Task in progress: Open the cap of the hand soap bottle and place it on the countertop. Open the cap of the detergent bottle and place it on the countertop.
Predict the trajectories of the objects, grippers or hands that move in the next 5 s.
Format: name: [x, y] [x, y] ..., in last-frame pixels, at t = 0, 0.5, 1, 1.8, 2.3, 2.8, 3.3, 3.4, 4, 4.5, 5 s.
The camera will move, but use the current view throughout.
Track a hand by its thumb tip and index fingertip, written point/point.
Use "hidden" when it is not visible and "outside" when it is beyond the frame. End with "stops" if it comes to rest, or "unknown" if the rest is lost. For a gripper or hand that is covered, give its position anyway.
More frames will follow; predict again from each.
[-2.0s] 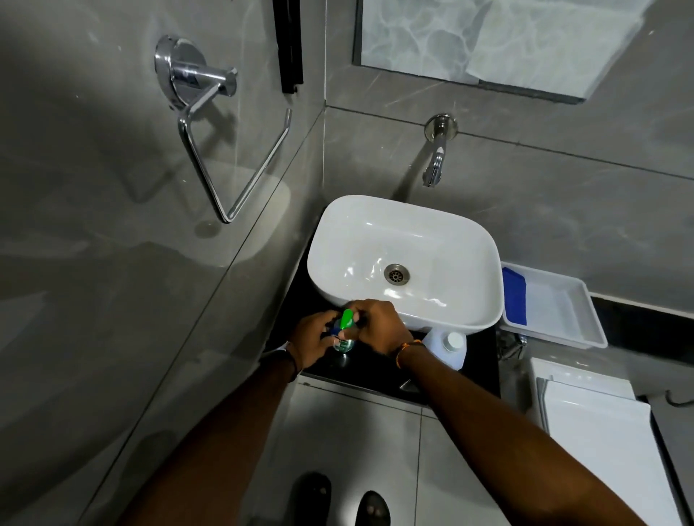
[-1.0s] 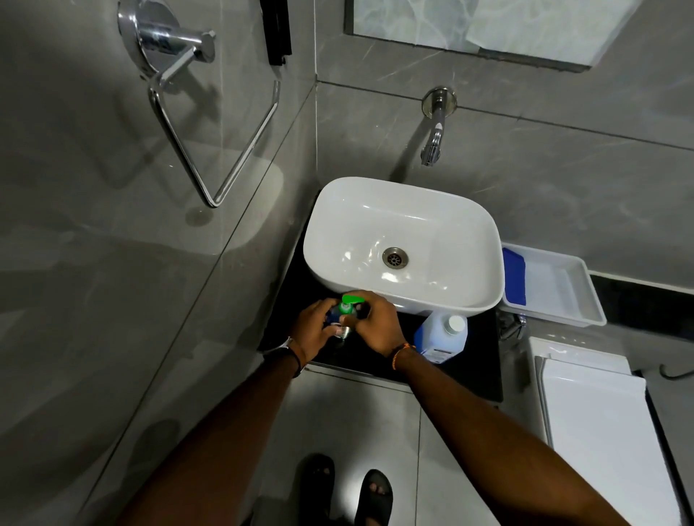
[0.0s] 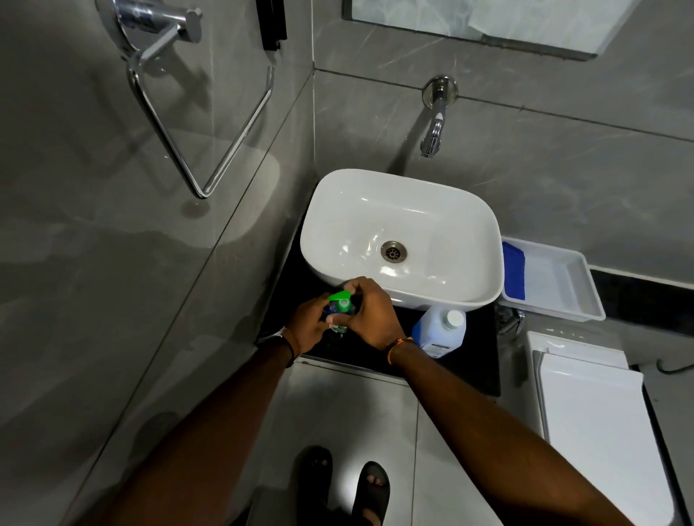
green pump head with tube: [343, 302] [345, 298] [349, 288] [372, 312] [358, 311] [368, 318] stops
translucent blue detergent bottle: [439, 331] [439, 331] [439, 331] [439, 331] [439, 331] [439, 331] [445, 335] [447, 334] [454, 332] [447, 332] [453, 334]
left hand: [331, 320]/[337, 296] [330, 323]/[335, 303] [332, 323]/[336, 304] [330, 324]/[335, 300] [330, 326]/[335, 304] [300, 319]/[318, 288] [438, 321]/[439, 301] [449, 326]/[454, 302] [457, 332]/[454, 313] [448, 333]/[458, 306] [454, 334]/[468, 311]
right hand: [332, 319]/[346, 295] [335, 311]/[344, 299] [340, 303]/[348, 291] [374, 323]/[378, 311] [377, 322]/[373, 320] [411, 379]/[415, 374] [439, 361]/[456, 314] [436, 355]/[452, 312] [439, 348]/[455, 315] stops

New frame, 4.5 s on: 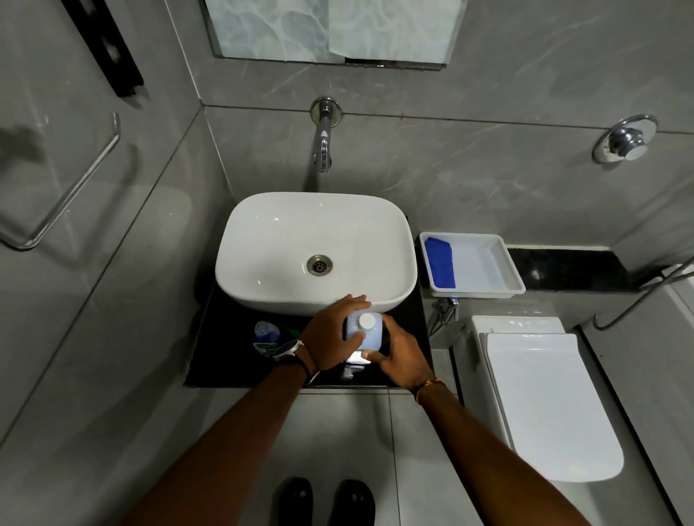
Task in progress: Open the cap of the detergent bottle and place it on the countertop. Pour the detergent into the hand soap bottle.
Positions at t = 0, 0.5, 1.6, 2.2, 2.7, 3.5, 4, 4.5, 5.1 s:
clear hand soap bottle with green label: [267, 337] [267, 337] [267, 337] [267, 337] [267, 337] [267, 337] [265, 337] [275, 263] [295, 226]
translucent blue detergent bottle: [365, 332] [371, 333] [369, 337] [368, 336] [369, 336] [376, 343] [379, 329] [362, 246] [355, 198]
small white screw cap: [367, 321] [371, 321] [308, 369] [317, 362] stops
left hand: [360, 333]/[366, 305] [367, 332]/[378, 308] [312, 375]/[305, 364] [322, 370]/[314, 359] [325, 369]/[318, 355] [267, 362]/[246, 325] [264, 349]/[258, 327] [275, 272]/[272, 239] [293, 232]/[289, 191]
right hand: [360, 352]/[371, 315] [362, 351]/[373, 315] [367, 353]/[374, 315] [364, 353]/[373, 316] [366, 354]/[374, 316] [367, 359]/[385, 324] [368, 340]/[390, 301] [348, 263]/[369, 195] [348, 225]/[358, 148]

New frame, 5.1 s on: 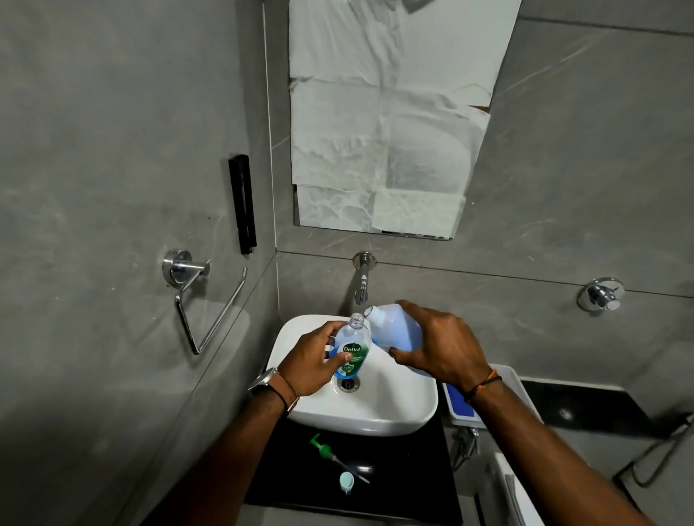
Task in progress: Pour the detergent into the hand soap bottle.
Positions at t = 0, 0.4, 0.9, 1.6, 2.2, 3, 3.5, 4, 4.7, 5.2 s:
clear hand soap bottle with green label: [351, 349] [348, 363] [351, 372] [353, 381] [352, 384] [351, 384] [350, 381] stops
translucent blue detergent bottle: [397, 334] [392, 339] [394, 345] [395, 348] [394, 351] [393, 352] [391, 350] stops
left hand: [350, 354]/[351, 325] [348, 367]/[346, 340] [350, 378]/[348, 352] [352, 384]/[349, 357] [351, 388]/[347, 360] [349, 388]/[346, 360] [350, 387]/[346, 359] stops
right hand: [393, 353]/[399, 302] [392, 364]/[392, 311] [400, 372]/[388, 316] [408, 375]/[387, 321] [409, 377]/[384, 323] [409, 376]/[384, 326] [409, 373]/[383, 325] [410, 370]/[385, 324] [406, 365]/[382, 318] [407, 363]/[382, 318]

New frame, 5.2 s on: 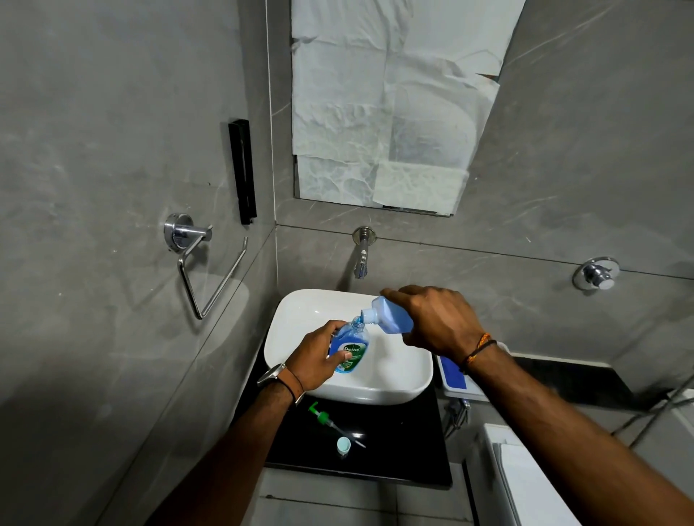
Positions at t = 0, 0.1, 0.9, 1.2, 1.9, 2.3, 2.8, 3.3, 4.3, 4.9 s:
right hand: [407, 333]/[384, 289] [407, 334]/[384, 290] [404, 327]/[379, 287] [402, 327]/[379, 286] [402, 328]/[379, 287] [402, 326]/[378, 285] stops

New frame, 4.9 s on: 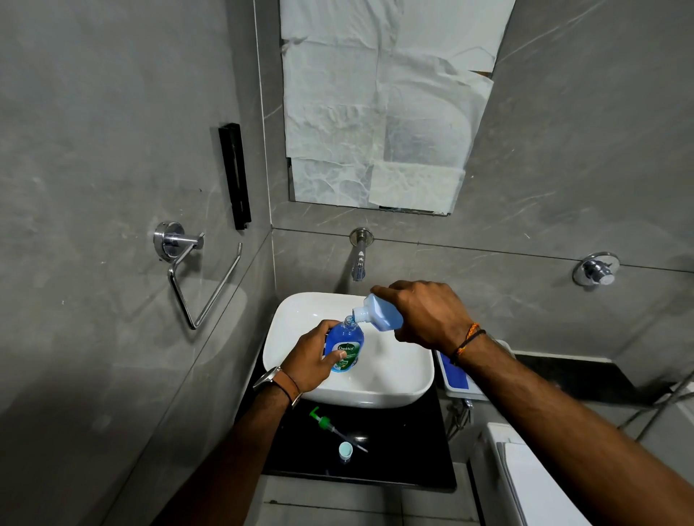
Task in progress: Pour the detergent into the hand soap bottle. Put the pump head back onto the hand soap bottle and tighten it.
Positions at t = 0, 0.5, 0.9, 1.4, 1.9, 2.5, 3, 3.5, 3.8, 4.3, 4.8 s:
clear hand soap bottle with green label: [345, 345] [344, 345] [345, 345] [345, 343] [344, 344] [343, 347] [342, 347] [335, 354] [324, 387] [309, 422] [303, 429]
translucent blue detergent bottle: [383, 312] [383, 312] [383, 311] [382, 310] [380, 311] [381, 314] [381, 317] [394, 346] [404, 379] [405, 424] [403, 419]
left hand: [344, 350]/[342, 327] [346, 349]/[342, 325] [345, 349]/[343, 326] [345, 347]/[343, 324] [344, 350]/[342, 326] [344, 353]/[342, 329] [342, 352]/[339, 329] [333, 362]/[332, 336] [320, 396]/[321, 371] [303, 435]/[305, 410] [296, 441]/[299, 416]
right hand: [400, 326]/[377, 290] [399, 324]/[377, 289] [399, 324]/[375, 289] [398, 322]/[375, 286] [395, 322]/[371, 282] [395, 325]/[372, 286] [392, 335]/[375, 289] [387, 356]/[395, 315] [403, 393]/[411, 354] [406, 448]/[413, 409] [408, 446]/[412, 407]

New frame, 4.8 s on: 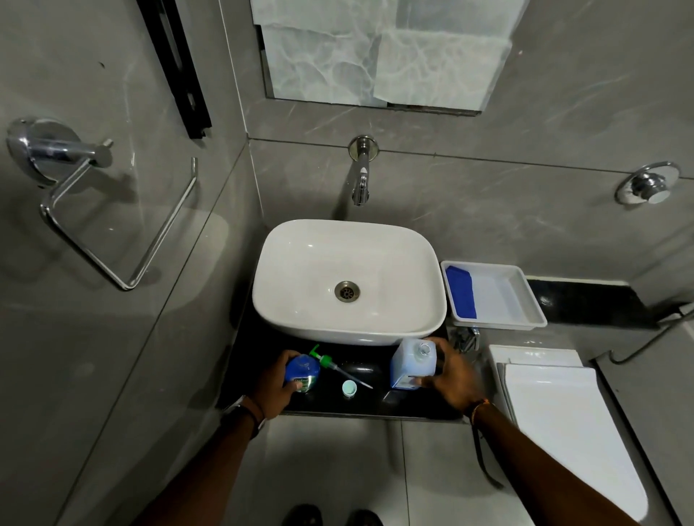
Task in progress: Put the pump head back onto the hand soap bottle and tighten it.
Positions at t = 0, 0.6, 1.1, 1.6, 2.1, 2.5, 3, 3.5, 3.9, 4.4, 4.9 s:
green pump head with tube: [326, 362] [326, 362] [326, 362] [317, 357] [338, 334] [326, 313] [304, 348] [299, 349] [304, 355] stops
right hand: [417, 387]/[423, 348] [413, 396]/[419, 346] [356, 399]/[350, 393] [329, 360]/[319, 352] [337, 345]/[335, 328] [320, 326]/[323, 303] [311, 359]/[295, 338] [317, 359]/[300, 353] [303, 373]/[307, 357] [309, 365]/[295, 356] [305, 372]/[304, 351]

